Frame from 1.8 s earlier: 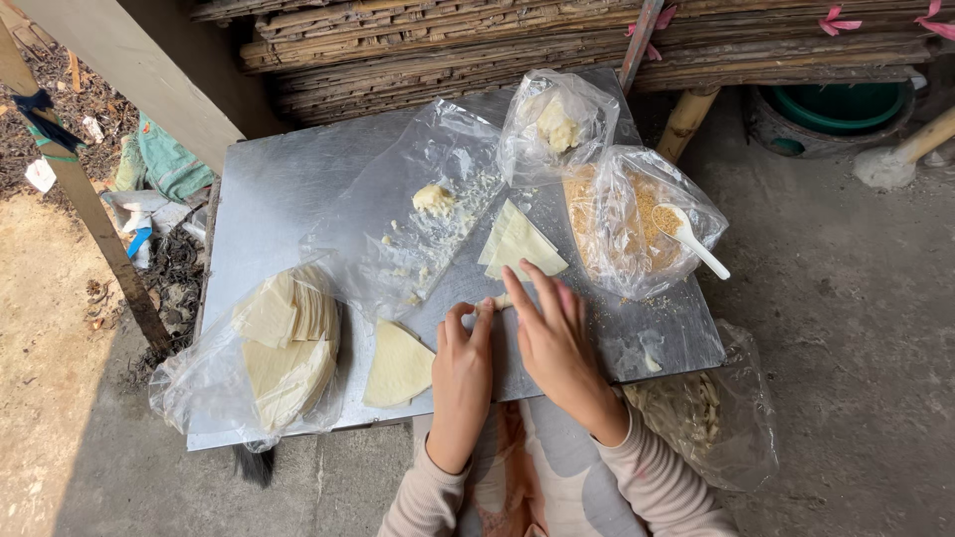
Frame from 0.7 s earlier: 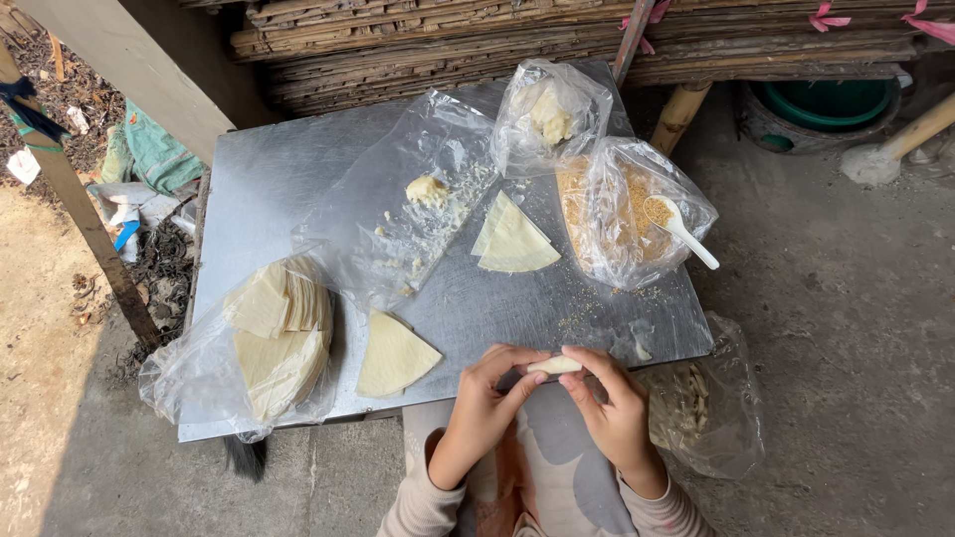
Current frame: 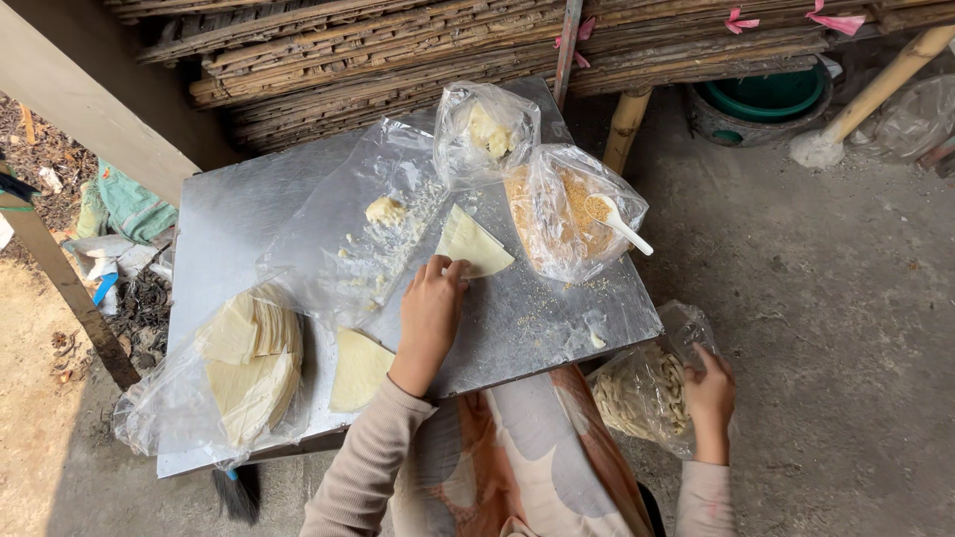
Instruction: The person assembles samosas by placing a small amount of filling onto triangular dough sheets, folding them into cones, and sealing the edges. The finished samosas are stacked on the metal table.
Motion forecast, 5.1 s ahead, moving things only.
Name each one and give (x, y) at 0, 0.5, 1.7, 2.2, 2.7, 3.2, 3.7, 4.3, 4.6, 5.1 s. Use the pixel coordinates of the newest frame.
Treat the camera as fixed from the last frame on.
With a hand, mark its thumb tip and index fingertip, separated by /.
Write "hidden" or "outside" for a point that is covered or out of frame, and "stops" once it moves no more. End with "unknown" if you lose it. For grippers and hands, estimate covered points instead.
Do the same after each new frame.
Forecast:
white plastic spoon: (621, 225) (626, 230) (520, 371) (595, 259) (581, 217) stops
triangular dough sheet: (472, 243) (493, 283) (504, 354) (505, 351) (506, 352) (499, 352) (496, 344) (496, 332) stops
left hand: (463, 288)/(465, 269) (474, 311)/(471, 295) (484, 390)/(481, 377) (489, 379)/(481, 368) (500, 388)/(486, 357) (501, 392)/(498, 375) (498, 389)/(497, 377) (496, 357)/(496, 347) (504, 369)/(498, 355) (492, 365)/(498, 350)
right hand: (689, 365)/(697, 341) (635, 246)/(640, 228) (565, 399)/(547, 384) (642, 301)/(626, 282) (567, 388)/(565, 382) (532, 389)/(529, 357) (519, 390)/(512, 358) (511, 350)/(516, 333) (517, 354)/(511, 343) (512, 355)/(509, 341)

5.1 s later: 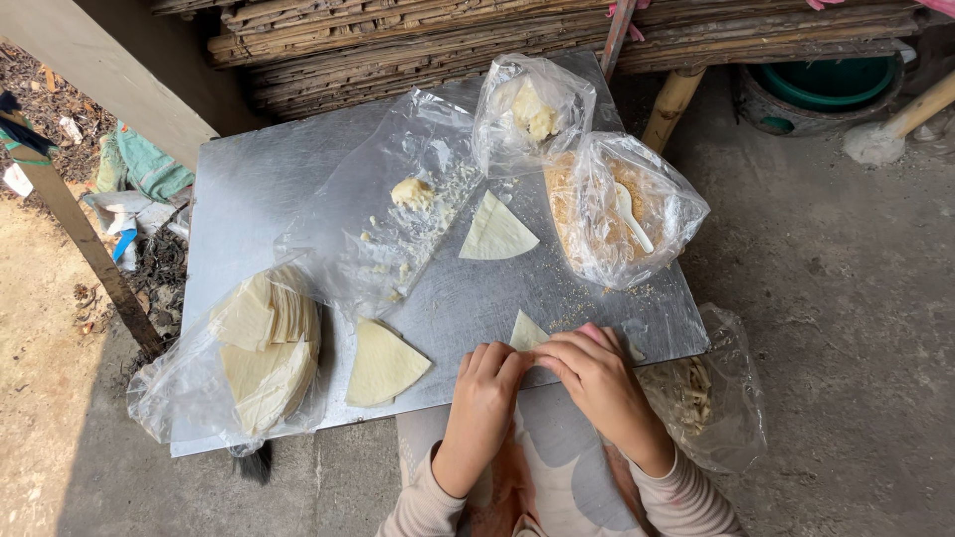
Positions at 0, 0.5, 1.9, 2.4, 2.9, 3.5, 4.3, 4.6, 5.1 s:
triangular dough sheet: (527, 337) (526, 332) (523, 322) (519, 322) (518, 311) (529, 308) hidden hidden hidden
left hand: (520, 371)/(528, 356) (523, 366)/(527, 350) (511, 350)/(519, 325) (515, 340)/(513, 311) (515, 342)/(512, 305) (515, 317)/(516, 297) (496, 272)/(496, 252) (494, 261)/(491, 253) (472, 264)/(464, 246)
right hand: (543, 363)/(540, 348) (544, 347)/(544, 333) (535, 343)/(531, 320) (532, 334)/(526, 317) (533, 325)/(525, 303) (588, 330)/(589, 299) (713, 384)/(734, 363) (738, 332)/(749, 314) (662, 234)/(659, 220)

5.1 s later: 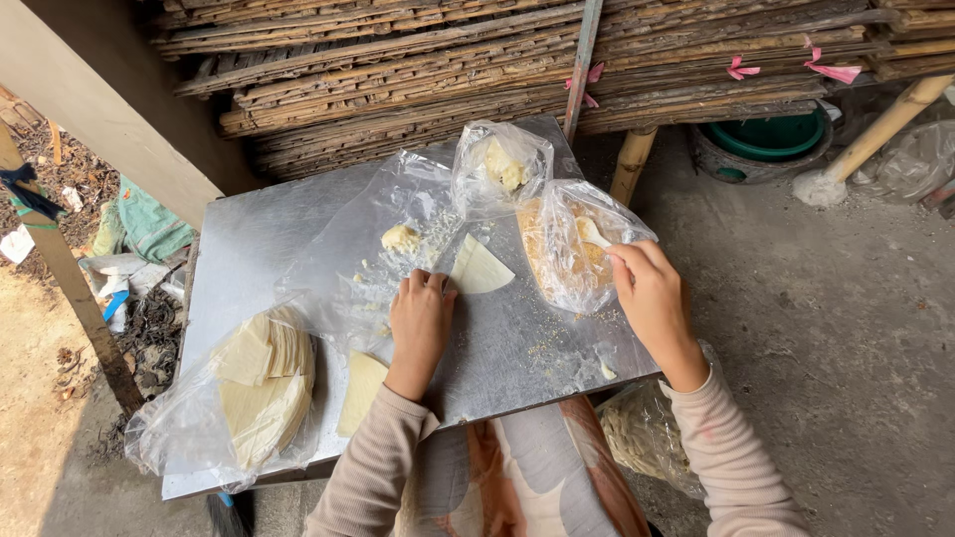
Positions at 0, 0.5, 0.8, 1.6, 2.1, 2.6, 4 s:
white plastic spoon: (598, 239) (587, 241) (608, 241) (603, 237) (589, 235) (610, 272) (602, 252)
triangular dough sheet: (477, 267) (478, 263) (479, 262) (493, 370) stops
left hand: (452, 295)/(443, 278) (462, 291)/(464, 257) (468, 279)/(466, 275) (477, 397)/(475, 388) (473, 396)/(474, 384) (478, 404)/(476, 395) (472, 398)/(469, 384)
right hand: (614, 258)/(610, 246) (613, 251)/(602, 243) (645, 250)/(632, 243) (636, 258)/(627, 244) (615, 250)/(602, 237) (665, 299)/(651, 286) (601, 319)/(608, 294)

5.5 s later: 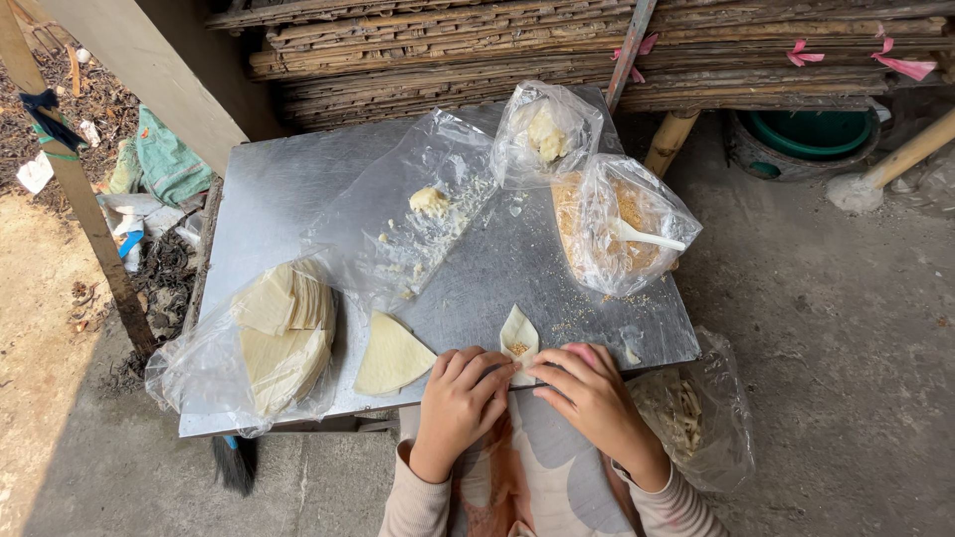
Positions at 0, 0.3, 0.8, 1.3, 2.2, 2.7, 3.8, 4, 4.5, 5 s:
triangular dough sheet: (518, 343) (518, 342) (517, 333) (519, 326) (514, 327) (511, 325) (498, 321) (499, 319) (493, 311) (516, 303)
left hand: (504, 383)/(512, 364) (510, 388)/(510, 369) (513, 344)/(510, 340) (516, 343)/(514, 338) (507, 350)/(507, 341) (499, 345)/(503, 336) (495, 334)/(494, 318) (496, 336)/(494, 315) (494, 337)/(497, 312) (504, 314)/(506, 295)
right hand: (537, 394)/(535, 368) (535, 375)/(536, 362) (529, 338)/(535, 336) (525, 351)/(526, 340) (519, 348)/(522, 334) (513, 344)/(515, 331) (506, 330)/(503, 311) (508, 326)/(507, 314) (517, 317)/(509, 302) (573, 329)/(570, 302)

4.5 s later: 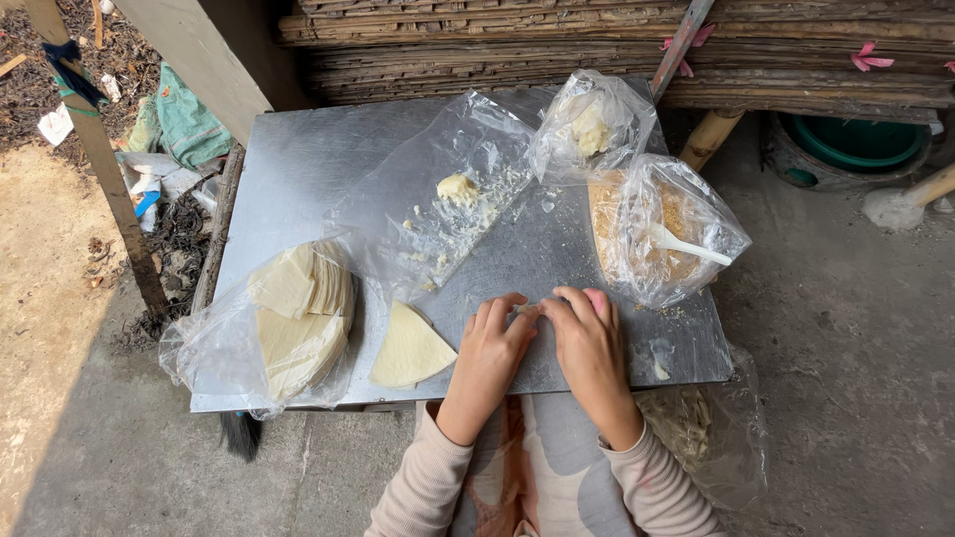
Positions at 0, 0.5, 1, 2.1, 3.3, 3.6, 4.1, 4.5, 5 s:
triangular dough sheet: (530, 309) (555, 302) (577, 365) hidden hidden hidden hidden hidden hidden
thin stack of dough sheets: (409, 348) (409, 348) (409, 348) (451, 358) (461, 365) (454, 352) (454, 310) (461, 325) (460, 320)
left hand: (529, 336)/(534, 311) (541, 313)/(545, 293) (573, 371)/(572, 346) (479, 395)/(470, 386) (445, 403)/(422, 355) (428, 385)/(425, 363) (451, 347)/(447, 309) (436, 360)/(427, 340) (456, 354)/(442, 319)
right hand: (554, 316)/(547, 301) (617, 336)/(617, 308) (585, 375)/(591, 341) (754, 406)/(758, 391) (477, 350)/(479, 343) (470, 350)/(471, 336) (468, 346)/(463, 328) (480, 357)/(475, 327) (512, 295)/(508, 291)

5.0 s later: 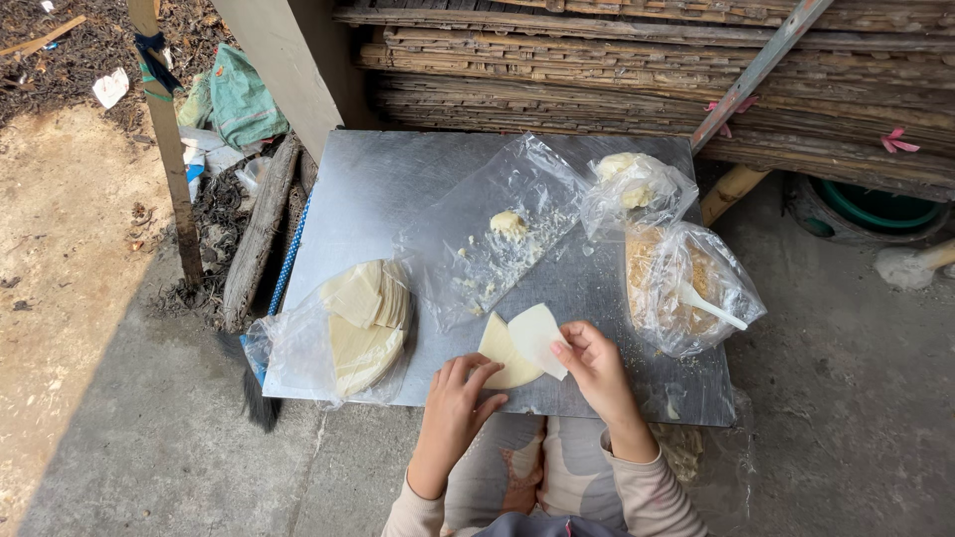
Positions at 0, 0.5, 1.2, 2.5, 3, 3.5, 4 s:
triangular dough sheet: (539, 339) (567, 324) (576, 324) hidden (599, 262) (601, 271) (601, 271)
triangular dough sheet: hidden hidden hidden hidden hidden (534, 329) (576, 290)
left hand: (502, 393)/(493, 360) (482, 379)/(481, 366) (476, 383)/(476, 372) (473, 374)/(469, 350) (475, 375)/(478, 360) (503, 391)/(494, 357) (491, 386)/(489, 377)
right hand: (555, 342)/(552, 337) (593, 358)/(591, 335) (570, 303)/(560, 306) (615, 258)/(621, 247) (571, 305)/(560, 272) (550, 313)/(550, 308) (587, 318)/(584, 311)

